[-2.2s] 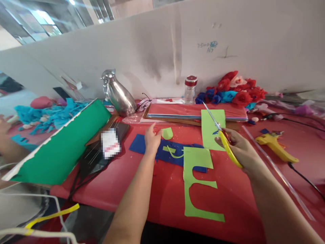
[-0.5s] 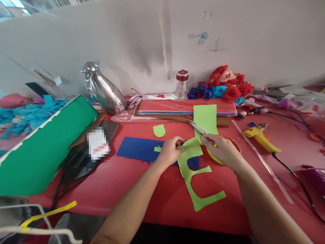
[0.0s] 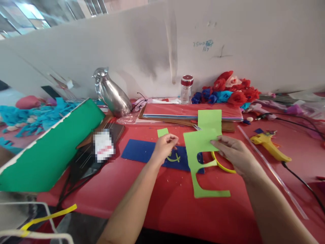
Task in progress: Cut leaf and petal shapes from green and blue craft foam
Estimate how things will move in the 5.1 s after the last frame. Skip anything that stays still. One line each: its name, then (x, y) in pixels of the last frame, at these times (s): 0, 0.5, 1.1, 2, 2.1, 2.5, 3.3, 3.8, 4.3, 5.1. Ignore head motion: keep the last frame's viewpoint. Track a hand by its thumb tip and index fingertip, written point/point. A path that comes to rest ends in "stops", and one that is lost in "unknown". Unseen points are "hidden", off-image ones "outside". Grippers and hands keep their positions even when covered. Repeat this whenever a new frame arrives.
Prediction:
scissors with yellow and red handles: (216, 155) (216, 155) (216, 155) (216, 155) (216, 155) (215, 143) (213, 144) (195, 154) (199, 152) (198, 151)
green foam sheet with cutouts: (201, 159) (219, 124) (202, 134) (199, 135) (199, 135) (187, 132) (170, 125) (155, 122) (166, 123) (166, 124)
left hand: (176, 139)/(177, 140) (165, 137)/(159, 136) (163, 139)/(158, 135) (159, 135)/(158, 133) (168, 133)/(167, 133) (184, 141)/(183, 142) (173, 133)/(169, 134) (159, 126)/(157, 130) (171, 129)/(171, 130) (172, 129)/(169, 126)
right hand: (210, 141)/(215, 146) (241, 131)/(232, 128) (209, 139)/(212, 137) (202, 144)/(207, 137) (201, 143)/(206, 138) (206, 151)/(205, 145) (212, 151)/(214, 138) (201, 164)/(191, 154) (198, 156)/(191, 154) (193, 152)/(190, 155)

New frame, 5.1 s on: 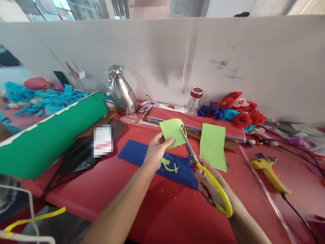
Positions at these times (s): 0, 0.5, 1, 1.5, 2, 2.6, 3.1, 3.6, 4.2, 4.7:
scissors with yellow and red handles: (200, 165) (204, 166) (204, 166) (205, 166) (201, 168) (201, 168) (201, 168) (200, 170) (197, 172) hidden
green foam sheet with cutouts: (173, 132) (180, 137) (181, 137) (185, 134) (176, 132) (182, 137) (180, 137) (176, 137) (175, 139) (177, 141)
left hand: (177, 138)/(174, 134) (184, 148)/(181, 139) (183, 147)/(180, 138) (175, 142)/(172, 132) (167, 136)/(163, 128) (180, 144)/(171, 128) (176, 142)/(166, 126) (170, 139)/(162, 124) (171, 137)/(160, 124) (176, 142)/(166, 126)
right hand: (196, 166)/(190, 167) (204, 171)/(194, 164) (203, 167)/(194, 165) (203, 166)/(195, 166) (198, 167)/(192, 169) (201, 171)/(192, 165) (199, 169)/(193, 168) (197, 170)/(191, 168) (192, 172)/(189, 171) unknown

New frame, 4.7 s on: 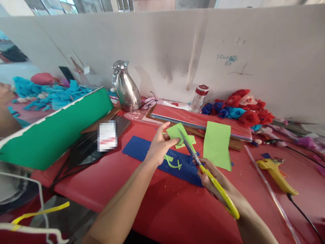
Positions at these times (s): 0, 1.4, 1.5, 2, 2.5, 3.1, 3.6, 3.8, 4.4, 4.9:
scissors with yellow and red handles: hidden (203, 165) (204, 164) (204, 163) (203, 164) (202, 164) (205, 167) (205, 170) (205, 170) (212, 161)
green foam sheet with cutouts: (181, 138) (182, 147) (180, 148) (175, 162) stops
small green foam petal: hidden (170, 133) (165, 131) (160, 136) (162, 138) (163, 137) (174, 138) (176, 141) (176, 143) (184, 139)
left hand: (181, 139)/(171, 123) (174, 138)/(169, 127) (170, 136)/(166, 126) (160, 140)/(156, 134) (163, 142)/(157, 133) (164, 136)/(159, 128) (174, 140)/(169, 140) (175, 144)/(168, 143) (176, 145)/(168, 144) (182, 142)/(182, 140)

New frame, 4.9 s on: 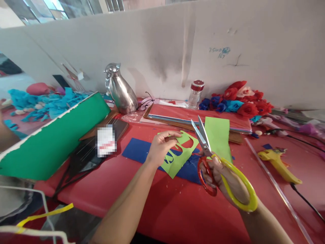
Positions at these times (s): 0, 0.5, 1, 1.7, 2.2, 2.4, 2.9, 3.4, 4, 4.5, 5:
scissors with yellow and red handles: (211, 157) (212, 158) (211, 157) (217, 157) (223, 161) stops
small green foam petal: (182, 138) (176, 136) (161, 139) (161, 138) (154, 132) (154, 134) (179, 140) (184, 141) stops
small green foam petal: (168, 138) (168, 138) (168, 138) (168, 138) (164, 138) (163, 136) (191, 141) (197, 141) (193, 140) (189, 140) (190, 140)
left hand: (179, 140)/(180, 139) (176, 137)/(173, 131) (159, 136)/(161, 137) (163, 141)/(159, 138) (157, 135)/(155, 133) (158, 136)/(155, 133) (181, 139)/(178, 139) (186, 141)/(182, 139) (184, 142)/(180, 140) stops
right hand: (211, 157)/(207, 170) (204, 159)/(203, 164) (201, 159)/(201, 165) (217, 163)/(219, 157) (174, 141)/(175, 139) (161, 140)/(165, 135) (180, 142)/(179, 142) (190, 144)/(188, 143) (188, 143)/(187, 144) (185, 145)/(182, 144) (180, 148)/(182, 145)

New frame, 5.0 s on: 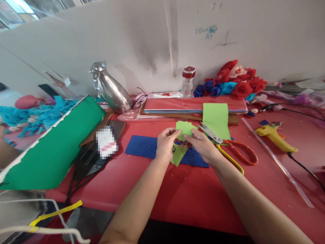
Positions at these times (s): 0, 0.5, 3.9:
scissors with yellow and red handles: (222, 143) (222, 143) (195, 144)
small green foam petal: (183, 131) (183, 130) (171, 118)
left hand: (183, 129)/(179, 132) (185, 131)/(182, 133) (175, 118)/(170, 126)
right hand: (179, 137)/(181, 135) (180, 137)/(183, 135) (194, 150)/(189, 147)

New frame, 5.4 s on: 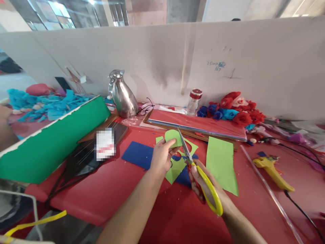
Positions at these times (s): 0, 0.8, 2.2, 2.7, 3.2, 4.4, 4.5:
small green foam petal: (173, 138) (177, 141) (167, 135) (171, 139) (173, 142) (167, 136) (167, 135)
left hand: (178, 139)/(174, 139) (182, 143)/(178, 141) (168, 136)/(166, 135) (178, 140)/(174, 140) (181, 142)/(175, 142) (172, 139)/(168, 138) (172, 139)/(167, 138)

